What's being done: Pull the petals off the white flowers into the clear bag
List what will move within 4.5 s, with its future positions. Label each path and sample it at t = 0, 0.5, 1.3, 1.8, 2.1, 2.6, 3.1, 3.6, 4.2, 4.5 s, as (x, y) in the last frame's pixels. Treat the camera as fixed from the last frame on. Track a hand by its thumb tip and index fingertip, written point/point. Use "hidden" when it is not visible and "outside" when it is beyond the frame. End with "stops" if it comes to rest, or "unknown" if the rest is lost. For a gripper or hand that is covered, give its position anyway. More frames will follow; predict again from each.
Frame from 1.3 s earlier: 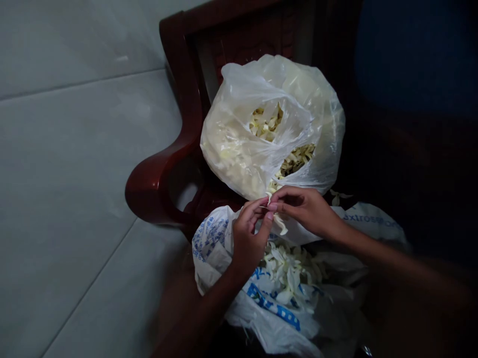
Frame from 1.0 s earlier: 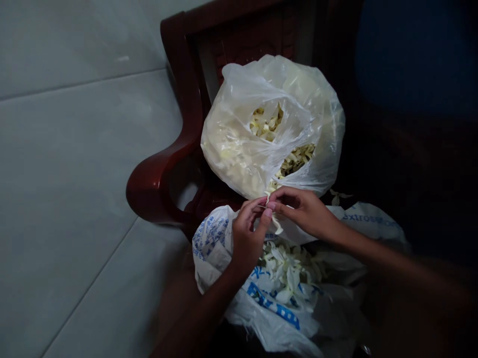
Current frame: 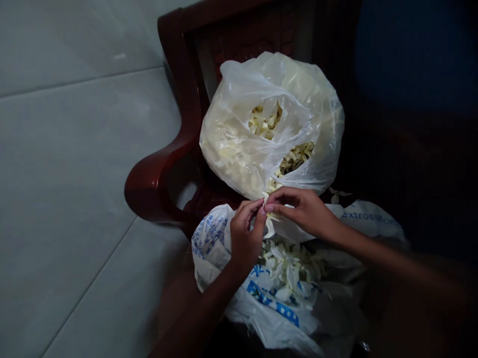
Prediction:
white flower: (267, 214) (268, 213) (243, 201) (268, 214) (234, 194) (221, 195) (271, 218) (267, 215) (270, 219) (263, 211)
left hand: (266, 212)/(266, 201) (265, 212)/(266, 203) (240, 198)/(233, 193) (265, 214)/(254, 207) (230, 195)/(214, 193) (214, 192)/(203, 191) (268, 217)/(268, 201) (266, 213)/(266, 198) (265, 213)/(269, 205) (264, 214)/(268, 206)
right hand: (269, 208)/(267, 206) (271, 207)/(267, 207) (274, 213)/(273, 212) (271, 212)/(272, 215) (285, 200)/(288, 206) (286, 205)/(295, 211) (268, 211)/(272, 209) (270, 206)/(267, 207) (270, 209)/(268, 210) (269, 210)/(266, 210)

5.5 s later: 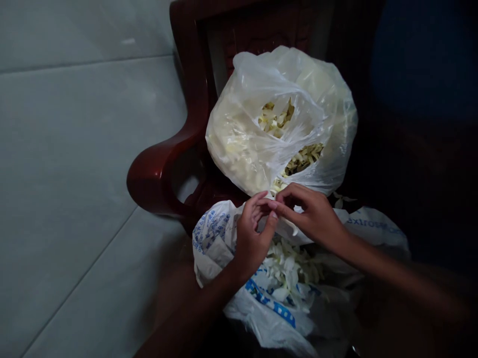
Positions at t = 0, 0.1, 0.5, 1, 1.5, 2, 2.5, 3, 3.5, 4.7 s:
white flower: (271, 202) (271, 202) (277, 213) (239, 192) (275, 206) (276, 212) (271, 213) (269, 213) (249, 205) (271, 217)
left hand: (275, 213)/(267, 195) (274, 212)/(268, 195) (269, 210)/(270, 199) (238, 193)/(235, 189) (272, 211)/(270, 203) (272, 212)/(277, 199) (266, 207)/(273, 206) (267, 209)/(273, 205) (239, 197)/(241, 196) (266, 210)/(269, 202)
right hand: (273, 207)/(276, 207) (273, 205)/(275, 203) (275, 205)/(272, 205) (296, 186)/(289, 190) (274, 210)/(276, 212) (277, 204)/(277, 210) (273, 206)/(273, 210) (272, 206)/(269, 208) (277, 221)/(281, 227) (275, 207)/(271, 209)

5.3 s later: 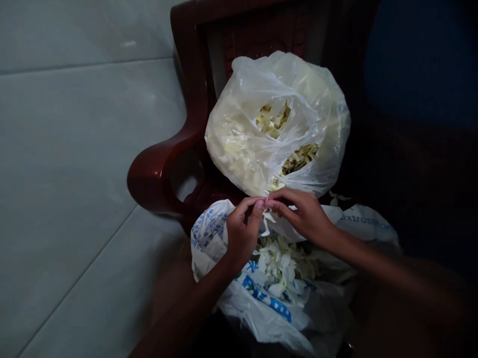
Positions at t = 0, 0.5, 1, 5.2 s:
white flower: (266, 216) (265, 213) (230, 196) hidden
left hand: (262, 206)/(267, 201) (269, 209)/(265, 202) (232, 188)/(233, 193) unknown
right hand: (269, 205)/(266, 205) (271, 210)/(267, 207) (294, 199)/(299, 204) (327, 147)/(324, 147)

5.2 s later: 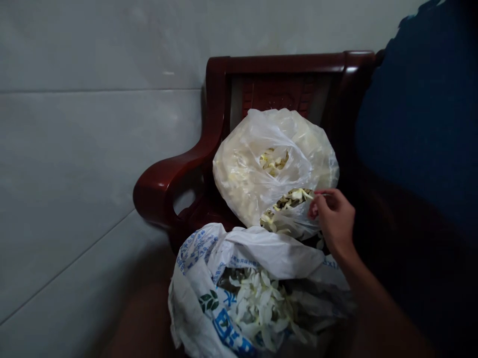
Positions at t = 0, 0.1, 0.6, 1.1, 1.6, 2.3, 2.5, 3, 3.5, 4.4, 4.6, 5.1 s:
white flower: (301, 196) (291, 209) (267, 240) (267, 242) (263, 239) (256, 233) (256, 233) (265, 258) (262, 234) (266, 251) (267, 255) (265, 249)
right hand: (314, 197)/(312, 195) (310, 203)/(308, 200) (270, 224)/(270, 226) (266, 230)/(265, 225) (265, 233)/(261, 227) (264, 237)/(258, 233) (269, 242)/(261, 234) (276, 243)/(268, 245) (266, 236)/(268, 227) (268, 238)/(272, 240) (268, 239)/(273, 240) (266, 241)/(271, 237)

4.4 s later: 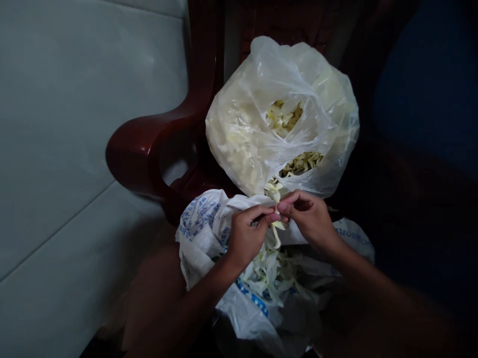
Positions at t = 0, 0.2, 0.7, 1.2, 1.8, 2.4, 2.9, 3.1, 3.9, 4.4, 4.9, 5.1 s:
white flower: (276, 221) (277, 225) (274, 219) (270, 215) (242, 196) (230, 192) (257, 204) (267, 207) (269, 210) (227, 189) (282, 216) (280, 214)
left hand: (279, 215)/(279, 215) (278, 214)/(278, 217) (274, 211)/(274, 215) (269, 210)/(273, 213) (240, 192)/(241, 192) (226, 194)/(226, 190) (250, 198)/(252, 191) (266, 209)/(267, 194) (266, 209)/(271, 195) (226, 190)/(225, 188) (280, 219)/(285, 204) (276, 218)/(281, 201)
right hand: (278, 207)/(282, 209) (279, 207)/(284, 209) (276, 210)/(281, 205) (276, 209)/(276, 200) (303, 196)/(299, 202) (333, 178)/(334, 184) (269, 205)/(267, 203) (269, 203)/(271, 197) (272, 200)/(271, 200) (318, 184)/(316, 185) (276, 211)/(282, 211) (278, 210)/(280, 207)

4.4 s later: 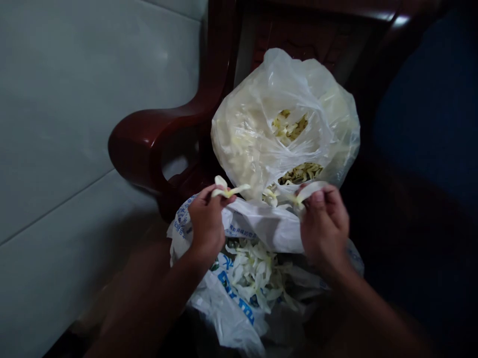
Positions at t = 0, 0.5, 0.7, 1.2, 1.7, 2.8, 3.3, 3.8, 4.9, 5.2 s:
white flower: (226, 190) (278, 222) (276, 220) (274, 223) (219, 185) (271, 219) (263, 212) (253, 207) (270, 219) (270, 217)
left hand: (226, 191)/(225, 189) (276, 225)/(283, 211) (272, 224)/(278, 208) (272, 223)/(277, 207) (221, 187)/(222, 183) (265, 215)/(268, 209) (253, 208)/(257, 198) (248, 200)/(249, 191) (268, 218)/(270, 205) (268, 214)/(269, 207)
right hand: (317, 194)/(315, 195) (273, 217)/(279, 218) (275, 216)/(278, 213) (278, 213)/(275, 211) (353, 184)/(352, 186) (276, 219)/(275, 221) (278, 211)/(278, 208) (267, 222)/(255, 213) (273, 211)/(271, 211) (275, 212)/(270, 213)

